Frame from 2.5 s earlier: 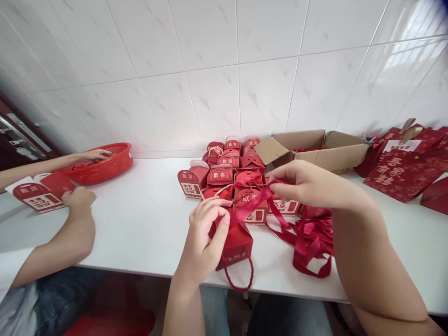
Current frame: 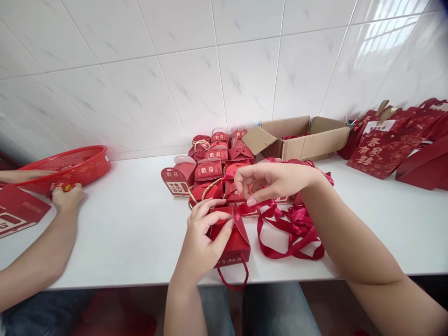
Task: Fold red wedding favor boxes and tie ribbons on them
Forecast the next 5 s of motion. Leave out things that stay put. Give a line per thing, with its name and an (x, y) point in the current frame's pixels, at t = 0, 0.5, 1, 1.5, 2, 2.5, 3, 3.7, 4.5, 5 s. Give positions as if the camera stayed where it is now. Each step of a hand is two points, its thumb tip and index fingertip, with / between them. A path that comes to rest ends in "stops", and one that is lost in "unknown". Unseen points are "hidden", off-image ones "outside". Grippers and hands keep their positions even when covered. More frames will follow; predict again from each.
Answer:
red favor box with cord handle: (230, 239) (231, 238) (232, 238) (232, 238) (228, 238) (231, 238) (232, 239) (233, 238) (236, 244) (238, 244)
crimson satin ribbon: (262, 213) (260, 214) (256, 214) (255, 215) (255, 216) (238, 220) (238, 219) (252, 206) (243, 233) (246, 232)
left hand: (231, 219)/(234, 223) (232, 224)/(236, 223) (234, 225)/(238, 224) (230, 222)/(235, 226) (213, 211)/(218, 219) (186, 211)/(190, 213) (203, 216)/(211, 218) (205, 215)/(200, 212) (207, 218)/(207, 218) (208, 220)/(208, 220)
right hand: (249, 207)/(245, 196) (248, 210)/(238, 207) (252, 206)/(258, 208) (247, 208)/(257, 210) (227, 199)/(223, 202) (248, 240)/(234, 218) (230, 221)/(233, 220) (226, 188)/(236, 196) (215, 221)/(224, 224) (216, 220)/(230, 219)

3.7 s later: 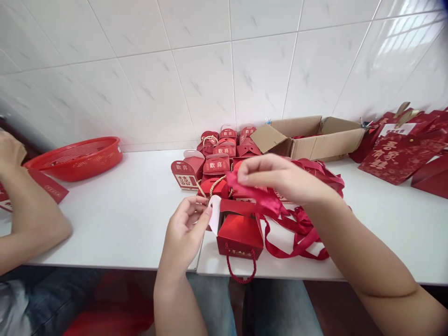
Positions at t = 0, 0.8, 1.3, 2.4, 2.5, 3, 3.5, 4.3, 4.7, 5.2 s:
red favor box with cord handle: (239, 231) (241, 237) (243, 237) (248, 236) stops
crimson satin ribbon: (262, 199) (250, 226) (253, 225) (241, 209) (238, 212) (238, 208) (251, 223) (263, 247) (270, 245) (265, 216)
left hand: (214, 206)/(208, 203) (216, 209)/(215, 209) (217, 211)/(216, 212) (190, 199)/(193, 207) (173, 202)/(179, 207) (147, 199)/(157, 198) (169, 145)/(173, 157) (175, 108)/(175, 126) (210, 92)/(209, 116) (229, 78)/(230, 98)
right hand: (238, 180)/(247, 188) (223, 212)/(232, 216) (224, 211)/(238, 211) (228, 186)/(234, 195) (244, 185)/(252, 192) (272, 218)/(279, 217) (287, 243)/(284, 245) (303, 164)/(296, 178) (265, 137)/(268, 147) (258, 130)/(251, 138)

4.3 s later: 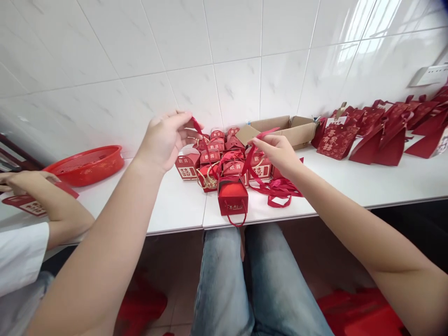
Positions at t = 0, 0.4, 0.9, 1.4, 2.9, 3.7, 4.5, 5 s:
red favor box with cord handle: (233, 197) (233, 197) (233, 197) (233, 197) (233, 197) (236, 197) (242, 197) (243, 198)
crimson satin ribbon: (234, 177) (236, 174) (234, 162) (235, 153) (233, 157) (237, 187) (242, 186) (242, 186)
left hand: (190, 116)/(193, 122) (205, 109)/(205, 118) (211, 104)/(212, 111) (233, 99)/(228, 111) (230, 133)/(232, 137) (211, 152)/(213, 156) (246, 196)/(242, 174) (245, 198)/(243, 179)
right hand: (252, 139)/(251, 148) (231, 127)/(234, 132) (228, 124)/(225, 128) (223, 115)/(223, 129) (248, 155)/(238, 161) (289, 240)/(280, 243) (256, 208)/(252, 172) (247, 207)/(243, 172)

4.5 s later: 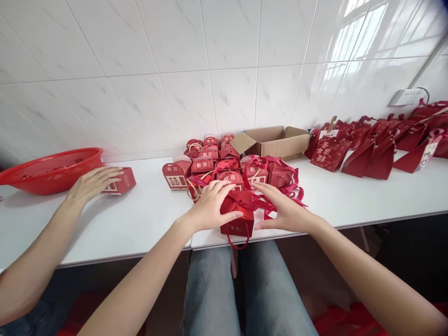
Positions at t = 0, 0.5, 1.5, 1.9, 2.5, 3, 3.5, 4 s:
left hand: (242, 215)/(238, 188) (241, 216)/(239, 193) (231, 197)/(218, 205) (230, 198)/(218, 206) (231, 198)/(227, 197) (244, 186)/(244, 189) (229, 200)/(224, 200) (226, 197)/(220, 203)
right hand: (255, 229)/(250, 187) (244, 227)/(240, 185) (247, 202)/(263, 208) (251, 204)/(264, 212) (249, 198)/(243, 191) (241, 198)/(239, 193) (238, 199)/(239, 202) (242, 198)/(243, 202)

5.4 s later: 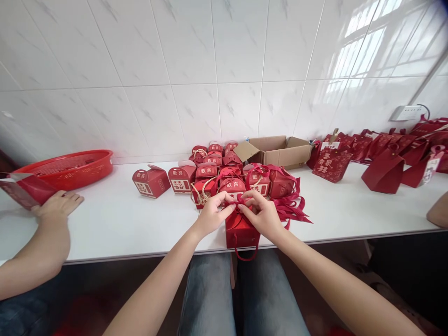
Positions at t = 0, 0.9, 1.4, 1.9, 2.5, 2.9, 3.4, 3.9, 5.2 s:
crimson satin ribbon: (240, 201) (239, 203) (241, 204) (241, 204) (241, 205) (245, 207) (242, 209) (242, 211) (246, 216)
left hand: (234, 203)/(232, 207) (234, 204)/(238, 204) (234, 201)/(239, 202) (240, 212)/(238, 210) (234, 210)/(234, 212) (237, 209)/(238, 212) (227, 209)/(225, 213) (232, 210)/(235, 209) (237, 209)/(231, 212)
right hand: (239, 206)/(242, 201) (242, 205)/(240, 208) (238, 205)/(239, 214) unknown

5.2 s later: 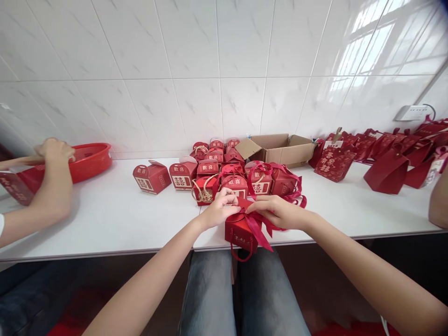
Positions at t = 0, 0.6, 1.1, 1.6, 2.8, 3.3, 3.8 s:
left hand: (240, 207)/(234, 210) (242, 205)/(236, 210) (242, 201)/(229, 210) (243, 203)/(227, 212) (242, 204)/(229, 211) (239, 204)/(224, 211) (236, 203)/(224, 207)
right hand: (260, 212)/(245, 215) (253, 198)/(251, 191) (251, 201)/(252, 198) (257, 207)/(245, 208) (257, 216)/(242, 220) (249, 199)/(248, 193) (254, 230)/(259, 186)

